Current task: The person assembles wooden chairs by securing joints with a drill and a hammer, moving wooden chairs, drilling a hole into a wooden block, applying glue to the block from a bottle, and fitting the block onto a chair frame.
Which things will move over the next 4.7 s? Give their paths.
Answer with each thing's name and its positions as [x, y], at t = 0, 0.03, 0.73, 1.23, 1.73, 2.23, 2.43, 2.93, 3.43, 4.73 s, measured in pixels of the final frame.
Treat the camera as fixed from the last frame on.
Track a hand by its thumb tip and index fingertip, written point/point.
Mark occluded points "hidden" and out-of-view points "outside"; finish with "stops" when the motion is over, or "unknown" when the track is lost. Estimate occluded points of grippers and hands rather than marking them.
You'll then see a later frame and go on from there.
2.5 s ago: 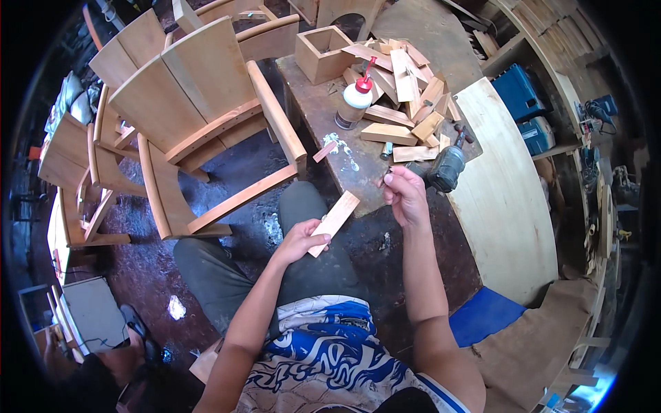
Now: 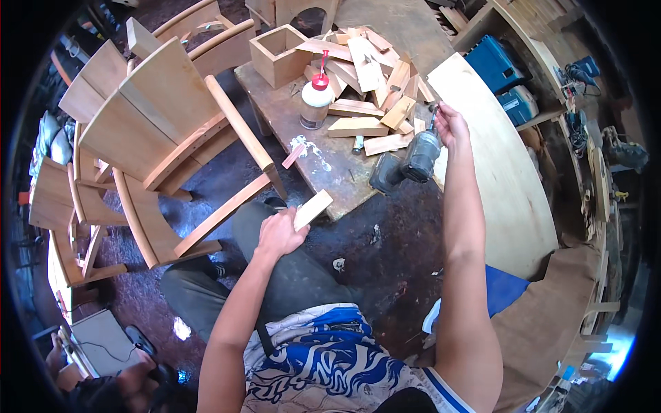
cordless drill: [415, 159] [415, 159] [414, 163] [416, 169] [405, 211] [386, 207] [384, 205] [382, 202] [378, 201] [371, 190]
small dark screw: [432, 107] [431, 108] hidden hidden [338, 188] [332, 201] stops
right hand: [442, 104]/[438, 102] [441, 103]/[437, 101] [427, 162]/[429, 144] [402, 165]/[411, 161] [413, 224]/[410, 205] [401, 222]/[390, 200] [398, 222]/[388, 200] [396, 220]/[388, 202] [395, 219]/[387, 203] [395, 212]/[380, 192]

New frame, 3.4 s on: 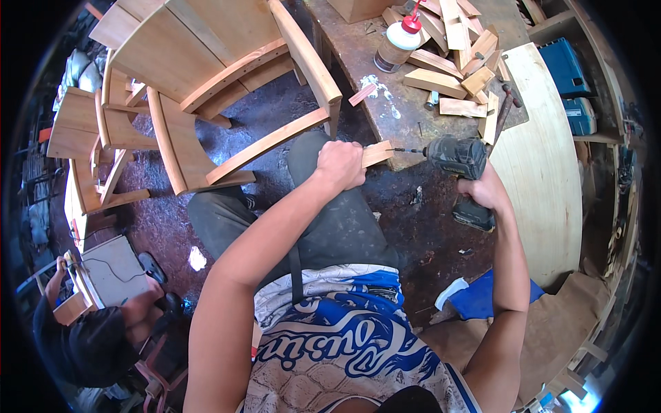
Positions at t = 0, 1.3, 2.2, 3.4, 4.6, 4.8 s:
cordless drill: [462, 165] [461, 159] [450, 160] [437, 161] stops
right hand: [460, 188]/[456, 169] [462, 180]/[451, 156] [459, 174]/[451, 160] [440, 177]/[442, 162] [446, 173]/[447, 152] [439, 174]/[444, 156]

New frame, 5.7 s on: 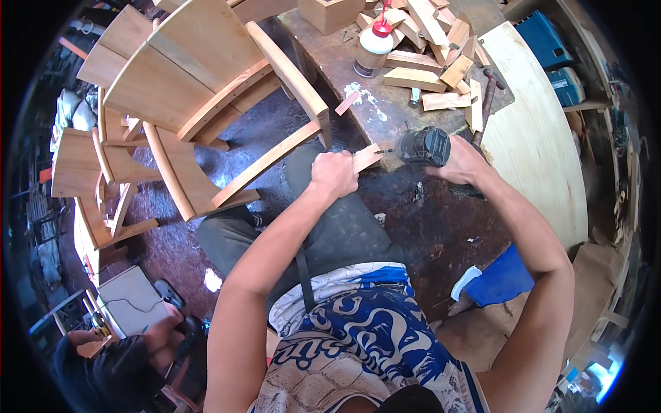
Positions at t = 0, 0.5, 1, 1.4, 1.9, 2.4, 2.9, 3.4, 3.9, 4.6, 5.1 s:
wooden block with angled ends: [362, 160] [360, 159] [361, 158] [360, 158] [359, 157] [349, 160] [338, 149] [343, 148] [371, 167] [358, 162] [361, 161]
cordless drill: [427, 149] [433, 150] [432, 149] [427, 145] [430, 142] [482, 140] [469, 122] [474, 125] stops
small dark screw: [378, 152] [380, 153] [382, 152] [380, 153] [380, 152] hidden hidden hidden [345, 163] hidden hidden
left hand: [350, 175]/[342, 165] [350, 175]/[340, 164] [352, 175]/[339, 164] [353, 176]/[338, 163] [350, 173]/[337, 162] [346, 173]/[360, 164] [337, 150]/[351, 143] [339, 150]/[353, 141] [358, 184]/[329, 140] [347, 179]/[339, 163] [346, 176]/[339, 163]
right hand: [428, 172]/[427, 151] [431, 168]/[428, 144] [438, 165]/[429, 147] [436, 160]/[433, 149] [441, 165]/[438, 147] [458, 136]/[466, 125] [446, 113]/[460, 108] [411, 164]/[442, 147] [395, 154]/[385, 154] [406, 128]/[411, 124] [493, 64]/[489, 57]

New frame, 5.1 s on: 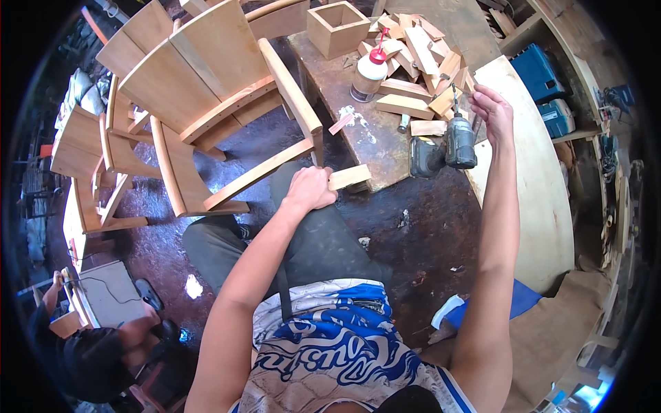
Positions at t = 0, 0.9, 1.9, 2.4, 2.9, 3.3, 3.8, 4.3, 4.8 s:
cordless drill: [454, 147] [454, 147] [457, 182] [433, 176] [429, 174] [427, 172] [419, 164] [415, 161] [412, 164]
small dark screw: hidden [451, 81] [404, 136] [374, 171] [372, 171] stops
right hand: [477, 90]/[474, 84] [457, 82]/[449, 81] [448, 197]/[448, 180] [436, 197]/[430, 179] [433, 195]/[428, 180] [432, 193]/[425, 175] [430, 181]/[423, 167] stops

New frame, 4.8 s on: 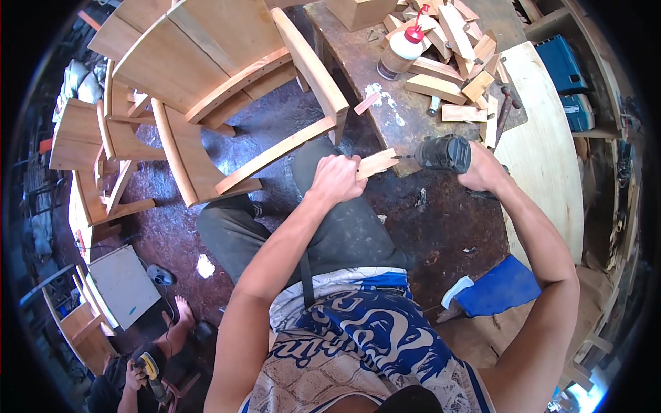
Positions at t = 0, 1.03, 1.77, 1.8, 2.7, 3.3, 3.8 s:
wooden block with angled ends: [375, 164] [373, 163] [373, 163] [373, 163] [373, 162] [347, 169] [273, 202]
cordless drill: [446, 156] [436, 154] [442, 149] [441, 148] [441, 147] [476, 124] [471, 117]
left hand: [359, 179]/[351, 170] [357, 177]/[349, 169] [358, 178]/[348, 168] [358, 178]/[348, 167] [358, 178]/[348, 166] [325, 189]/[342, 183] [268, 222]/[283, 204]
right hand: [459, 169]/[455, 158] [443, 175]/[447, 156] [446, 171]/[444, 149] [447, 171]/[444, 148] [452, 166]/[447, 147] [459, 121]/[467, 118] [451, 118]/[465, 123]

